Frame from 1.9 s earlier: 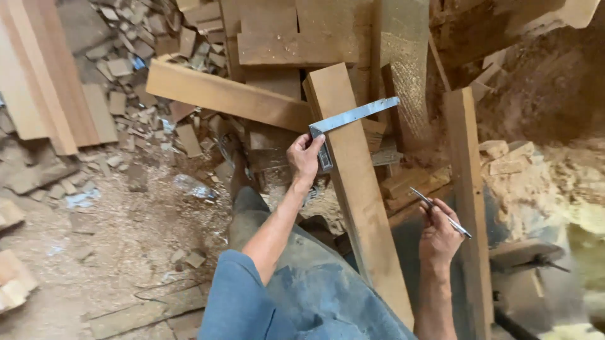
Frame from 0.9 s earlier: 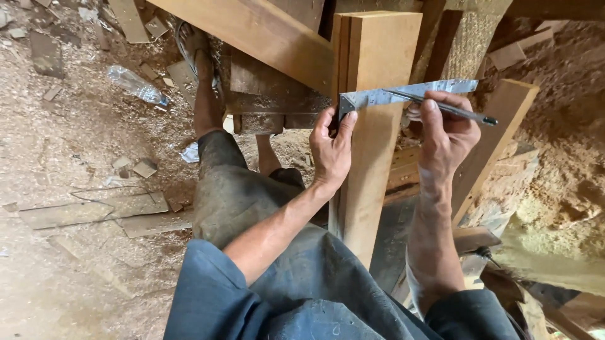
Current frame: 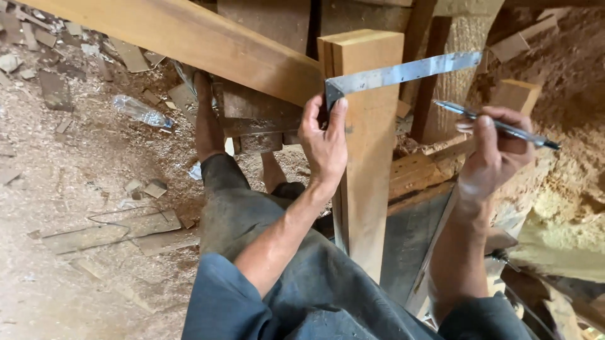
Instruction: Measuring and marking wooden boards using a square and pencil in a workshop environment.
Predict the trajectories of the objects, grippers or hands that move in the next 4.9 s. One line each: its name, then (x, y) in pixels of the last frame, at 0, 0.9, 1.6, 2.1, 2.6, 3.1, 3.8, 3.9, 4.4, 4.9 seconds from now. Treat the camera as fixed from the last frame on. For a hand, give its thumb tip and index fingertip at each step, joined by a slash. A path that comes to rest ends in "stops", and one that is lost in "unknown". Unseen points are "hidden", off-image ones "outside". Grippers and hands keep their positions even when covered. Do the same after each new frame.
metal try square with black handle: (383, 77) (377, 66) (392, 60) (457, 87) (446, 65) outside (467, 159) (488, 140) (534, 49) (444, 242)
ballpoint pen: (496, 125) (431, 71) (539, 101) (443, 177) (445, 83) (458, 120) (484, 195) (472, 196) (447, 158) (418, 277)
stack of long wooden boards: (364, 161) (364, 161) (364, 161) (364, 161) (364, 161) (322, 179) (327, 197) (323, 197) (303, 186) (307, 249)
left hand: (341, 105)/(335, 97) (343, 95)/(337, 89) (339, 99)/(336, 91) (363, 122)/(344, 108) (388, 84)/(380, 83) (422, 107)/(401, 105) (393, 182)/(384, 161) (410, 166)/(403, 148) (422, 123)/(416, 110) (436, 219)/(435, 206)
right hand: (489, 116)/(490, 115) (414, 64)/(418, 59) (524, 86)/(526, 86) (455, 180)/(436, 161) (435, 81)/(422, 73) (430, 118)/(426, 114) (455, 184)/(450, 174) (444, 185)/(434, 172) (423, 152)/(415, 144) (396, 260)/(410, 267)

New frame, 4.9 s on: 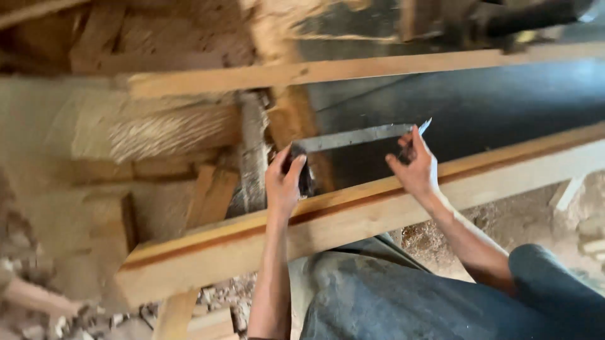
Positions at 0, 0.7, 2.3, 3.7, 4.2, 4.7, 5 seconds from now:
metal try square with black handle: (338, 141) (366, 87) stops
ballpoint pen: (416, 137) (502, 89) hidden hidden hidden hidden hidden
stack of long wooden boards: (388, 203) (388, 203) (537, 130) (516, 106) (507, 108) (470, 134) (454, 162)
left hand: (302, 157)/(294, 145) (385, 183)/(370, 161) unknown
right hand: (387, 157)/(412, 128) (483, 133)/(490, 125) outside/(604, 117) (525, 167)/(523, 164) (540, 168)/(529, 161) (566, 165)/(555, 177) (587, 153)/(594, 149)

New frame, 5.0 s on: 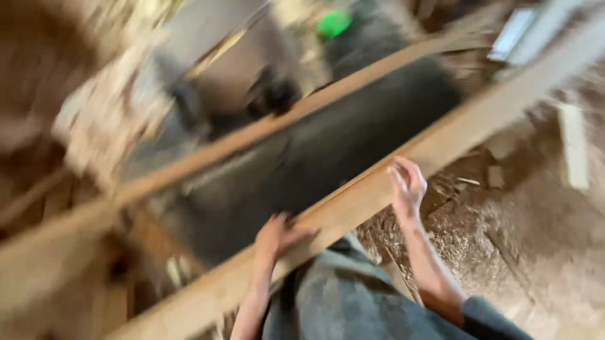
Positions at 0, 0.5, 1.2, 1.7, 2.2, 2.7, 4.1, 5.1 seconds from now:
metal try square with black handle: (222, 170) (222, 170) (222, 170) (222, 170) (222, 170) (222, 170) (235, 173) outside
ballpoint pen: hidden (283, 165) (394, 142) (426, 190) (437, 176) (442, 117) (197, 191) outside
stack of long wooden boards: (359, 198) (280, 260) (290, 246) (298, 238) (299, 245) (303, 251) outside outside
left hand: (314, 236)/(291, 219) outside outside outside outside outside outside outside
right hand: (386, 169)/(397, 161) (289, 162)/(277, 156) (383, 151)/(384, 148) (430, 159)/(430, 162) (435, 146)/(444, 155) (420, 116)/(429, 112) (204, 206)/(204, 201) outside

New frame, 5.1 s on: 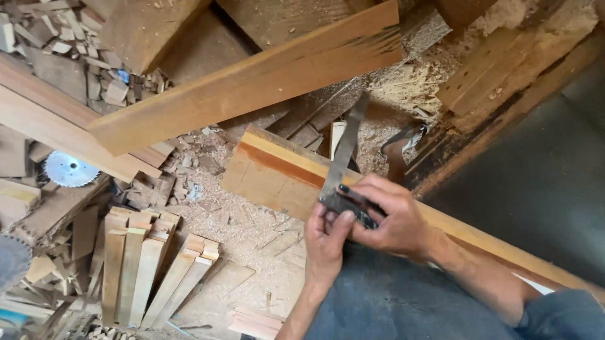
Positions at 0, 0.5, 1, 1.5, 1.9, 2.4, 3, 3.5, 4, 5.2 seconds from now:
metal try square with black handle: (340, 165) (292, 161) (295, 159) (292, 157) (292, 160) (290, 173) (291, 168) (291, 164) (263, 145) (274, 151)
ballpoint pen: (361, 200) (321, 176) (334, 140) (317, 140) (319, 141) (302, 125) (299, 111) (303, 102) (301, 93) (317, 139)
stack of long wooden boards: (435, 236) (435, 236) (351, 194) (346, 182) (339, 177) (312, 140) (312, 140) (312, 140) (312, 140) (306, 171)
left hand: (349, 215)/(348, 197) (303, 186)/(307, 212) (305, 186)/(305, 220) (303, 181)/(319, 210) (303, 182)/(317, 209) (302, 181)/(318, 211) (303, 179)/(318, 209) (304, 181)/(317, 213) (271, 167)/(287, 195) (280, 181)/(274, 215)
right hand: (339, 219)/(339, 197) (310, 200)/(297, 173) (322, 159)/(315, 150) (302, 155)/(296, 149) (304, 153)/(297, 151) (289, 149)/(287, 146) (284, 140)/(284, 139) (289, 130)/(289, 132) (286, 106)/(279, 108) (297, 142)/(291, 144)

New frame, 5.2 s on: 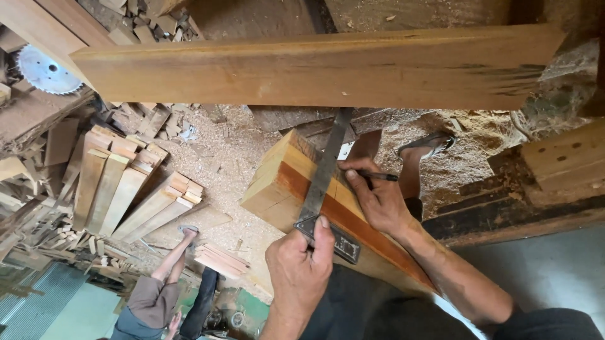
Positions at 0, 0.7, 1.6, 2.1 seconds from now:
metal try square with black handle: (321, 179) (308, 209) (294, 209) (289, 203)
ballpoint pen: (373, 175) (366, 177) (383, 281) (390, 213)
stack of long wooden boards: (359, 227) (344, 226) (387, 297) (355, 245)
left hand: (323, 223)/(305, 261) (305, 265)/(297, 295) (302, 241)/(301, 283) (292, 259)/(297, 282)
right hand: (349, 172)/(339, 167) (350, 172)/(338, 174) (327, 283)/(328, 263) (361, 204)/(342, 203)

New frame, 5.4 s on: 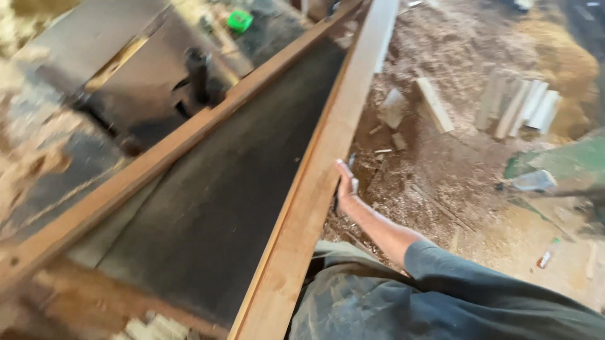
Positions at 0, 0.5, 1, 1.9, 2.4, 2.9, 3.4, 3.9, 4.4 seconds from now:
ballpoint pen: (348, 170) (368, 125) (272, 113) outside outside outside outside outside outside
stack of long wooden boards: (317, 184) (296, 246) outside stops
right hand: (337, 161)/(337, 163) (360, 123)/(356, 129) (266, 131)/(253, 133) outside outside outside outside outside outside

